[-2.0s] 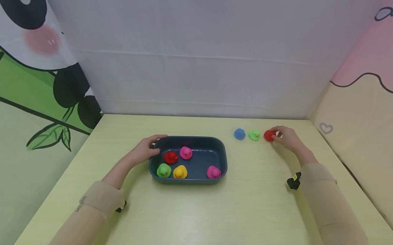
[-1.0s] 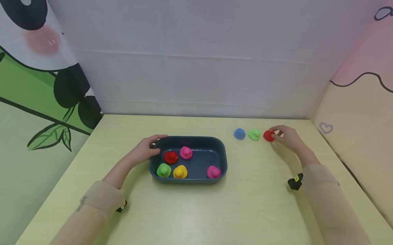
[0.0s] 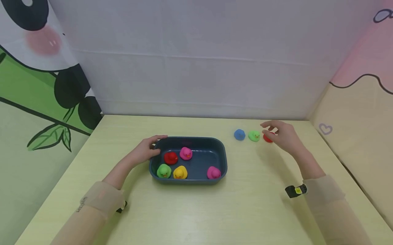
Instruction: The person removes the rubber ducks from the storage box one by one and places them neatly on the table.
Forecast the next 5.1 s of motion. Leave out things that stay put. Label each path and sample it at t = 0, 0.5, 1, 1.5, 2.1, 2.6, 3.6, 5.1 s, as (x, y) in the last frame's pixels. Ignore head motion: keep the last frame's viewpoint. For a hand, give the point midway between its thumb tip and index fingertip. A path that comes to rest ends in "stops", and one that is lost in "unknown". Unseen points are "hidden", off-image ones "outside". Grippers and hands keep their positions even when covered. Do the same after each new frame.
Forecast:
pink rubber duck: (214, 173) (214, 173) (214, 173) (214, 173) (214, 173) (212, 175) (212, 176) (221, 159)
right hand: (257, 129) (245, 132) (229, 143) (212, 160) (207, 170) (205, 173) (206, 176) (218, 158)

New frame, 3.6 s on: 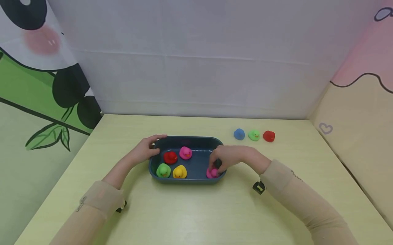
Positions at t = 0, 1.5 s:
pink rubber duck: (212, 173) (222, 156)
right hand: (208, 173) (219, 155)

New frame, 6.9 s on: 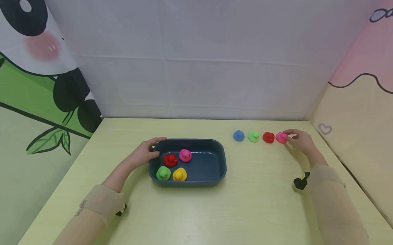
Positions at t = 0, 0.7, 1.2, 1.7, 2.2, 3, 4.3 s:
right hand: (278, 135) (280, 133) (278, 128) (269, 127) (255, 129) (223, 142) (178, 167)

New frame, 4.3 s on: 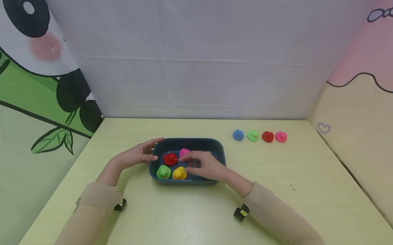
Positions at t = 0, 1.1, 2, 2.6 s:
yellow rubber duck: (179, 174) (179, 174) (180, 172) (186, 164)
right hand: (178, 166) (171, 175) (173, 171) (180, 163)

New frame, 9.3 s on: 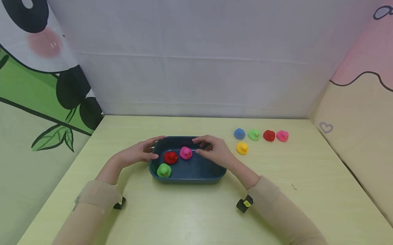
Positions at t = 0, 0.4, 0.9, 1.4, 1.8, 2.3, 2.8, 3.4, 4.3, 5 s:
pink rubber duck: (186, 153) (186, 153) (186, 153) (185, 153) (186, 155) (188, 158) (188, 159) (189, 159) (199, 150) (218, 142)
right hand: (190, 146) (184, 148) (182, 148) (181, 152) (182, 155) (183, 157) (183, 157) (184, 157) (195, 150) (216, 142)

